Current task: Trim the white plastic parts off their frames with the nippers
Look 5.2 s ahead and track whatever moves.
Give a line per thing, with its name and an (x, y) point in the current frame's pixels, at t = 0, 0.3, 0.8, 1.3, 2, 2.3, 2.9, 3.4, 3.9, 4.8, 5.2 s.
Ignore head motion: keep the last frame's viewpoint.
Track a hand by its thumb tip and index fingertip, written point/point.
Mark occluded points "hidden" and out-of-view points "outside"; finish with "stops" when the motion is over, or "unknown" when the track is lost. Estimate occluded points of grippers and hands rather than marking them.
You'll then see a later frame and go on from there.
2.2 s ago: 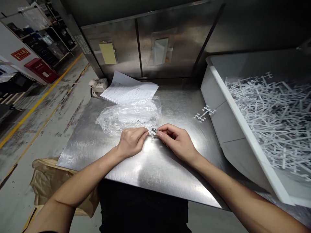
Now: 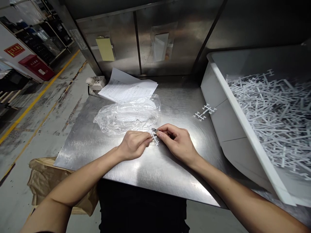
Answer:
white plastic frame with small parts: (154, 136) (153, 135) (154, 137) (153, 138) (154, 138) (154, 138) (155, 138) (152, 133) (144, 126) (147, 128) (148, 131)
left hand: (151, 139)/(150, 144) (151, 138)/(149, 143) (150, 138)/(148, 143) (150, 138)/(150, 142) (150, 138)/(149, 142) (150, 138)/(149, 143) (153, 139)/(150, 143) (148, 136)/(149, 138) (142, 126)/(145, 131) (145, 129)/(143, 138) (144, 131)/(144, 134)

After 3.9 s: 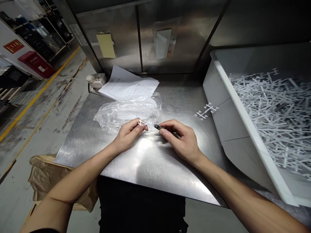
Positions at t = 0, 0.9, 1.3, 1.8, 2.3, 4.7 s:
small dark metal nippers: (157, 127) (155, 129) (155, 130) (153, 132) (152, 133) (162, 116)
white plastic frame with small parts: (145, 124) (147, 126) (148, 129) (147, 130) (147, 132) hidden
left hand: (143, 124)/(145, 129) (146, 127)/(143, 136) (144, 129)/(144, 132) stops
right hand: (160, 129)/(159, 129) (158, 131)/(157, 131) (156, 131)/(157, 133) (155, 133)/(155, 133) (154, 134)/(155, 135) (158, 121)/(160, 113)

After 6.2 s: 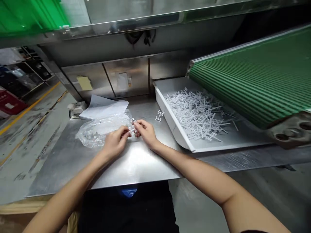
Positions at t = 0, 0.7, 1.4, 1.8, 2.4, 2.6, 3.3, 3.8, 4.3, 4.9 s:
small dark metal nippers: (134, 121) (129, 129) (133, 125) (129, 130) (129, 131) (129, 131) (129, 132) (128, 134) (129, 134) (130, 129)
white plastic frame with small parts: (131, 131) (135, 141) (128, 136) (129, 136) (129, 136) (129, 136) (131, 137) (130, 138) (131, 138) (126, 133)
left hand: (128, 133)/(129, 133) (131, 141)/(133, 143) (130, 138)/(130, 142) (129, 136)/(128, 141) (128, 137)/(129, 139) (129, 137)/(130, 140) (130, 138)/(130, 141) (129, 137)/(130, 140) (129, 138)/(129, 143) (124, 134)/(126, 139)
right hand: (134, 122)/(133, 125) (130, 132)/(129, 132) (133, 126)/(133, 128) (131, 131)/(130, 132) (131, 132)/(129, 131) (131, 132)/(129, 132) (131, 132)/(131, 135) (129, 134)/(129, 135) (130, 134)/(130, 137) (130, 129)/(131, 133)

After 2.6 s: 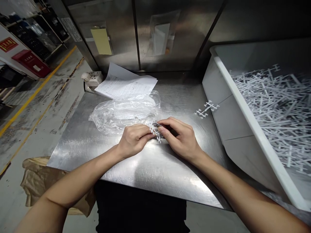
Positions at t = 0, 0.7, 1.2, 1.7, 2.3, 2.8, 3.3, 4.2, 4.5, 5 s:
white plastic frame with small parts: (155, 132) (157, 133) (156, 135) (157, 135) (151, 126) (148, 122) (149, 124) (147, 122) (148, 123) (149, 124)
left hand: (155, 134)/(156, 137) (156, 134)/(154, 138) (155, 134)/(155, 137) (155, 134)/(153, 139) (149, 129)/(150, 135) (146, 123)/(143, 132) (147, 124)/(144, 133) stops
right hand: (160, 127)/(156, 126) (159, 127)/(157, 129) (157, 131)/(155, 130) (157, 130)/(156, 133) (160, 124)/(159, 128) (160, 127)/(158, 127) (160, 128)/(158, 128) (162, 126)/(160, 126) (161, 127)/(159, 127) (160, 128)/(157, 128)

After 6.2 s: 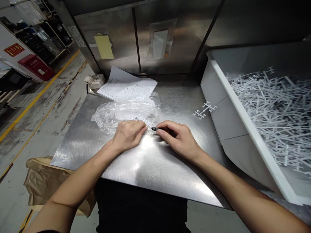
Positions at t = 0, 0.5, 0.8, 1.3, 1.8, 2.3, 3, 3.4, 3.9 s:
white plastic frame with small parts: (148, 126) (148, 126) (148, 126) (147, 126) (149, 129) (151, 128) (156, 133) stops
left hand: (146, 127)/(143, 132) (145, 126)/(141, 132) (143, 125)/(140, 132) (140, 125)/(139, 133) (146, 129)/(143, 134) (148, 130)/(146, 134) (151, 134)/(148, 140) stops

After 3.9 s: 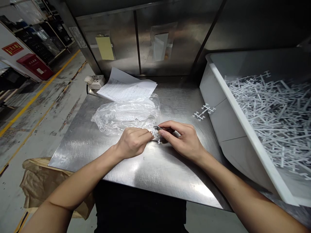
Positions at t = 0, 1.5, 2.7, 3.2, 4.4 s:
white plastic frame with small parts: (156, 135) (156, 137) (153, 129) (150, 124) (151, 125)
left hand: (150, 135)/(149, 141) (153, 137)/(151, 142) (148, 132)/(147, 138) (145, 125)/(145, 133) (146, 127)/(147, 133)
right hand: (159, 130)/(157, 130) (158, 133)/(156, 134) (162, 124)/(161, 127) (162, 127)/(159, 127) (161, 127)/(159, 128)

